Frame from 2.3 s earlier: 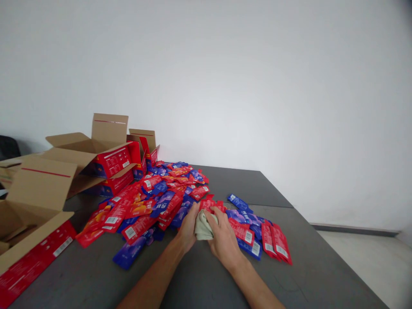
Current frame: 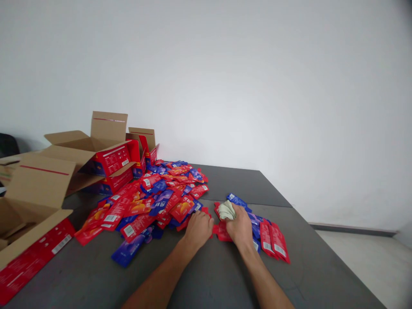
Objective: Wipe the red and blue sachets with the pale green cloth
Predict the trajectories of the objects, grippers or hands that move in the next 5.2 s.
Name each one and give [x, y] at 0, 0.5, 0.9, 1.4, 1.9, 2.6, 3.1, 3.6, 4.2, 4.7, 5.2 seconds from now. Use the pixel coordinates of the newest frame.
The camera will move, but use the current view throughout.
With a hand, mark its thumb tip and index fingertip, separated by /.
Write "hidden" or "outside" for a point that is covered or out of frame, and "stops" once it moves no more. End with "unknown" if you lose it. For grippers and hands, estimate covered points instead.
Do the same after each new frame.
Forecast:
pale green cloth: [226, 211] [223, 211] [212, 218] [218, 214] [210, 220] [207, 223] [207, 222] [212, 217] [224, 211] [227, 208] [211, 219]
red sachet: hidden [209, 220] [202, 203] [209, 223] [203, 207] [205, 208] [205, 208] [186, 196] [169, 201] stops
red sachet: [218, 246] [218, 246] [218, 246] [218, 246] [218, 246] [218, 246] [218, 246] [218, 246] [224, 248] [210, 229] [203, 220]
left hand: [214, 219]/[214, 222] [208, 227]/[206, 209] [204, 206]/[204, 203] [208, 206]/[215, 207] [203, 210]/[204, 204] [201, 203]/[206, 205] [202, 205]/[208, 208] [191, 203]/[186, 190] [219, 235]/[216, 228] [208, 228]/[205, 227] [206, 229]/[213, 204]
right hand: [230, 216]/[227, 203] [226, 217]/[223, 204] [216, 223]/[210, 208] [222, 220]/[217, 204] [215, 224]/[209, 209] [212, 226]/[206, 212] [213, 227]/[206, 210] [216, 222]/[210, 209] [227, 217]/[224, 204] [228, 214]/[228, 200] [217, 222]/[211, 207]

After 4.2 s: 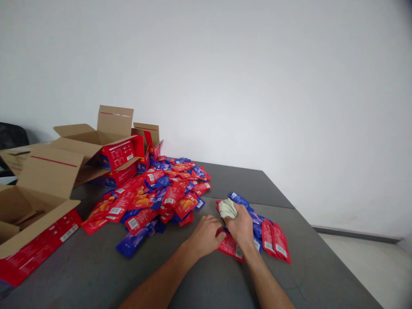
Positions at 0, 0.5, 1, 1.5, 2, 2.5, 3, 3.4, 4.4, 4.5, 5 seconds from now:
pale green cloth: [227, 209] [231, 207] [214, 216] [204, 228] [215, 217] [215, 216] [205, 226] [222, 215] [262, 225] [264, 225] [229, 213]
red sachet: [230, 245] [216, 226] [212, 217] [215, 206] [204, 209] [206, 218] [213, 208] [208, 211] [202, 236] stops
blue sachet: [257, 244] [257, 244] [257, 244] [257, 244] [257, 244] [257, 244] [257, 244] [257, 244] [259, 253] [258, 249] [211, 225]
left hand: [221, 232]/[219, 226] [210, 225]/[207, 224] [209, 226]/[216, 202] [202, 218]/[210, 196] [205, 208]/[204, 196] [206, 205]/[212, 200] [207, 205]/[214, 205] [205, 219]/[212, 204] [248, 252]/[258, 241] [245, 242]/[254, 237] [214, 219]/[216, 206]
right hand: [230, 215]/[227, 202] [231, 212]/[231, 198] [220, 220]/[214, 205] [212, 232]/[201, 215] [217, 220]/[213, 207] [220, 219]/[215, 205] [212, 231]/[203, 214] [226, 218]/[219, 210] [263, 229]/[260, 217] [264, 229]/[263, 216] [231, 217]/[226, 203]

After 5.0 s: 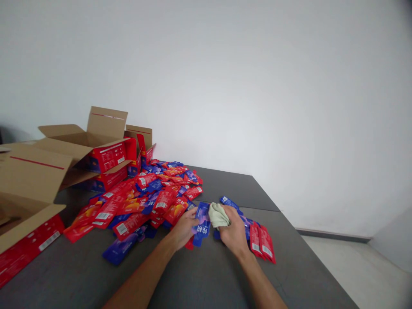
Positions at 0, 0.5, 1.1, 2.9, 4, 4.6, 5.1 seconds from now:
pale green cloth: [218, 215] [199, 222] [205, 220] [204, 226] [240, 208] [220, 211] [209, 219]
blue sachet: [202, 222] [197, 207] [198, 218] [197, 209] [191, 223] hidden hidden
blue sachet: hidden hidden hidden hidden hidden [209, 220] [210, 204]
left hand: [204, 221]/[207, 209] [195, 225]/[202, 202] [197, 229]/[205, 207] [198, 214]/[201, 202] [223, 218]/[228, 216] [209, 231]/[212, 208] [208, 228]/[211, 202]
right hand: [221, 219]/[216, 206] [206, 229]/[197, 212] [209, 225]/[204, 210] [207, 226]/[202, 216] [241, 210]/[242, 203] [222, 214]/[220, 202] [212, 220]/[208, 208]

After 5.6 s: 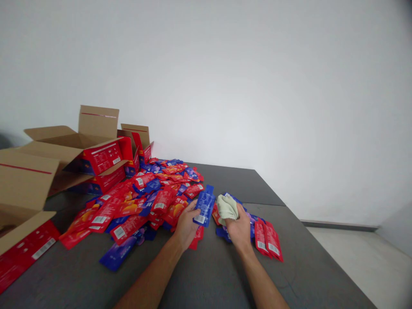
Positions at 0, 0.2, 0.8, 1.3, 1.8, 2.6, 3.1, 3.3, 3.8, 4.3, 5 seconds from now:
pale green cloth: [227, 209] [215, 215] [210, 218] [207, 223] [227, 210] [232, 208] [232, 208] [232, 208] [216, 218] stops
blue sachet: [204, 207] [200, 204] [207, 208] [202, 203] [201, 210] [190, 209] [190, 209] [190, 209] [190, 209] [190, 209] hidden
red sachet: hidden hidden hidden hidden hidden [218, 211] [220, 211] [219, 210] [209, 203] [208, 219] [201, 214]
left hand: [204, 210]/[204, 200] [200, 207]/[199, 196] [202, 205]/[208, 207] [202, 204]/[204, 199] [206, 228]/[210, 215] [220, 214]/[214, 213] [221, 216]/[218, 209] [221, 222]/[218, 212] [211, 221]/[213, 201] [209, 234]/[215, 208] [206, 215]/[208, 205]
right hand: [223, 210]/[224, 198] [214, 217]/[211, 205] [215, 221]/[210, 207] [211, 222]/[204, 211] [227, 211]/[225, 203] [234, 210]/[233, 203] [234, 210]/[231, 204] [234, 210]/[231, 204] [216, 220]/[212, 208] [218, 217]/[214, 205] [216, 216]/[212, 206]

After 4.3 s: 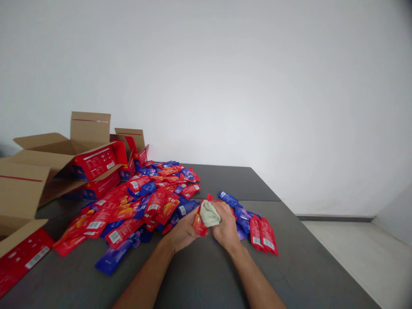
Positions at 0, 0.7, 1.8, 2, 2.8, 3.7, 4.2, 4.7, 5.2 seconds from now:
pale green cloth: [210, 214] [210, 214] [199, 230] [212, 214] [231, 206] [219, 209] [199, 227] [219, 207] [197, 226]
red sachet: [202, 218] [196, 213] [196, 211] [194, 204] hidden [206, 195] stops
blue sachet: [222, 234] [222, 234] [222, 234] [222, 234] [222, 234] [203, 221] [201, 209] [201, 214] [196, 211]
left hand: [203, 232]/[209, 207] [200, 214]/[202, 204] [196, 206]/[202, 202] [198, 211]/[198, 198] [203, 204]/[204, 204] [204, 225]/[207, 203] [192, 200]/[204, 201] [202, 212]/[200, 197] [193, 202]/[198, 200]
right hand: [212, 216]/[207, 203] [209, 214]/[206, 204] [201, 230]/[192, 218] [211, 215]/[207, 206] [229, 204]/[229, 201] [218, 208]/[216, 200] [203, 228]/[194, 215] [218, 208]/[218, 198] [200, 228]/[193, 215]

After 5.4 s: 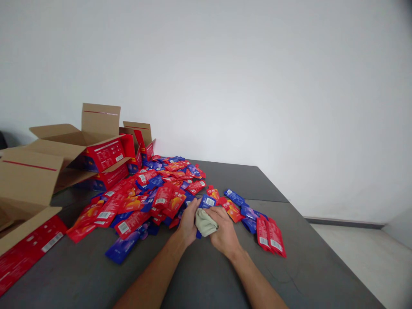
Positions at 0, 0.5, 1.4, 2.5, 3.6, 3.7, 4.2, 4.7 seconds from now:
pale green cloth: [205, 222] [207, 220] [248, 204] [215, 214] [213, 216] [215, 215] [223, 208] [220, 210]
blue sachet: [205, 207] [204, 211] [196, 203] stops
red sachet: [231, 209] [231, 209] [231, 209] [209, 214] [201, 208] [201, 208] [204, 210] [210, 218]
left hand: [200, 199]/[208, 198] [205, 206]/[207, 205] [225, 205]/[226, 204] [208, 200]/[213, 201] [203, 203]/[209, 203] [202, 203]/[208, 201] [206, 204]/[206, 199] [209, 201]/[219, 202]
right hand: [211, 223]/[203, 210] [213, 223]/[204, 209] [247, 204]/[249, 200] [218, 218]/[212, 204] [215, 217]/[209, 206] [216, 216]/[211, 204] [222, 210]/[220, 200] [224, 214]/[217, 201]

